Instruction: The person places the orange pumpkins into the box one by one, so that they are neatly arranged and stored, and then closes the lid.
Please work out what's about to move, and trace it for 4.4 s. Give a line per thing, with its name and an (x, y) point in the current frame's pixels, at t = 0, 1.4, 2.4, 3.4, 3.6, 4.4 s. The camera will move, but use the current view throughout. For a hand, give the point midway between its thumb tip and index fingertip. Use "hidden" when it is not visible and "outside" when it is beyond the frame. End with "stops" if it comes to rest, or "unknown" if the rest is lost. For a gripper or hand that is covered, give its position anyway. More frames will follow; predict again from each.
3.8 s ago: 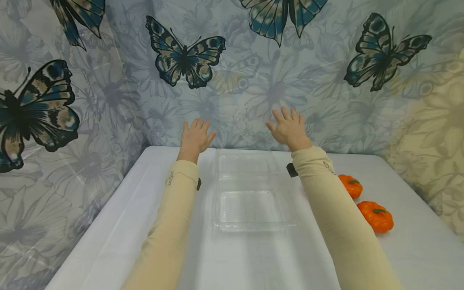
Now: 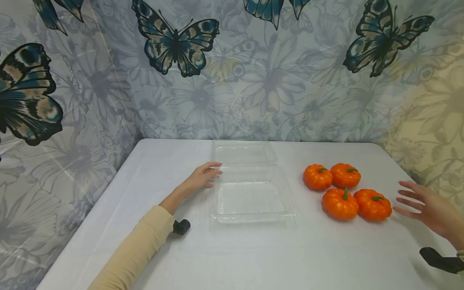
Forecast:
small orange pumpkin: (373, 205) (373, 205) (378, 189) (341, 151) (327, 151) (289, 152)
right hand: (410, 183) (386, 198) (398, 186) (357, 148) (340, 146) (301, 147)

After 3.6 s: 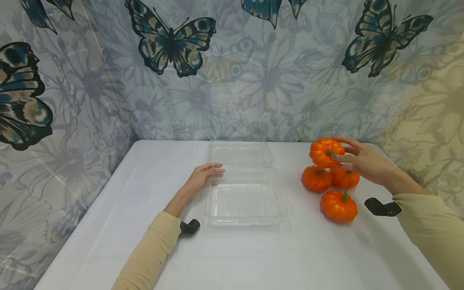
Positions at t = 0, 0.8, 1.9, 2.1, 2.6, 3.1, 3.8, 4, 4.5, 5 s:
small orange pumpkin: (327, 153) (289, 154) (252, 163) (246, 165) (236, 173) (231, 180) (230, 185) stops
right hand: (340, 147) (300, 148) (262, 158) (255, 160) (243, 168) (237, 177) (236, 181) (236, 180) (237, 180) (252, 157)

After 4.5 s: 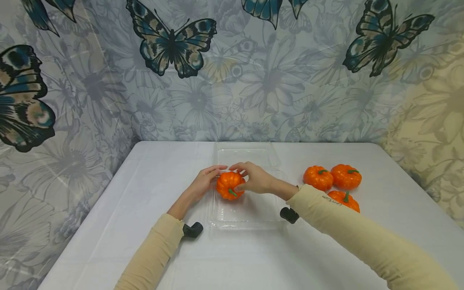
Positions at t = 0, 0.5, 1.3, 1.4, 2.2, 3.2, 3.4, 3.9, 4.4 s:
right hand: (238, 180) (253, 157) (296, 139) (301, 139) (348, 151) (371, 184) (362, 193) (356, 198) (356, 198)

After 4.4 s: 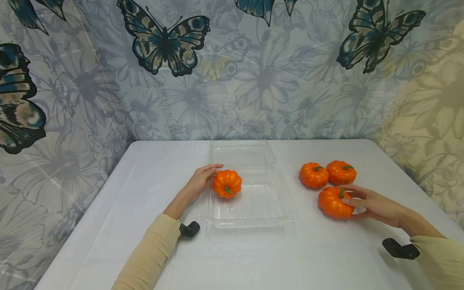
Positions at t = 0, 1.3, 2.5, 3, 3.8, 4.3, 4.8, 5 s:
small orange pumpkin: (336, 202) (338, 193) (323, 166) (306, 162) (287, 162) (276, 167) (267, 172) (262, 176)
right hand: (350, 194) (352, 188) (337, 160) (321, 156) (299, 157) (287, 162) (277, 168) (272, 172)

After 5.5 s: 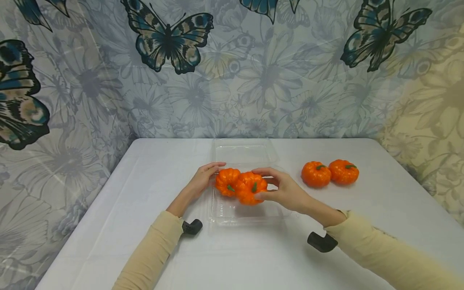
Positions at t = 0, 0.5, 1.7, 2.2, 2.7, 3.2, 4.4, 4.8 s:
small orange pumpkin: (250, 188) (240, 197) (233, 202) stops
right hand: (260, 185) (249, 195) (241, 203) (241, 205) (243, 202) (257, 181) (316, 150) (339, 152)

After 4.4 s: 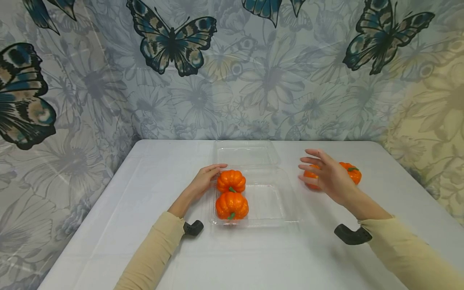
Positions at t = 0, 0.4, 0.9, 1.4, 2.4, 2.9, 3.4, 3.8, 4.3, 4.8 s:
small orange pumpkin: (349, 174) (349, 174) (349, 174) (349, 174) (349, 174) (345, 174) (344, 174) (342, 173) (348, 169) (352, 157)
right hand: (318, 152) (341, 155) (357, 160) (368, 166) (372, 171) (363, 170) unknown

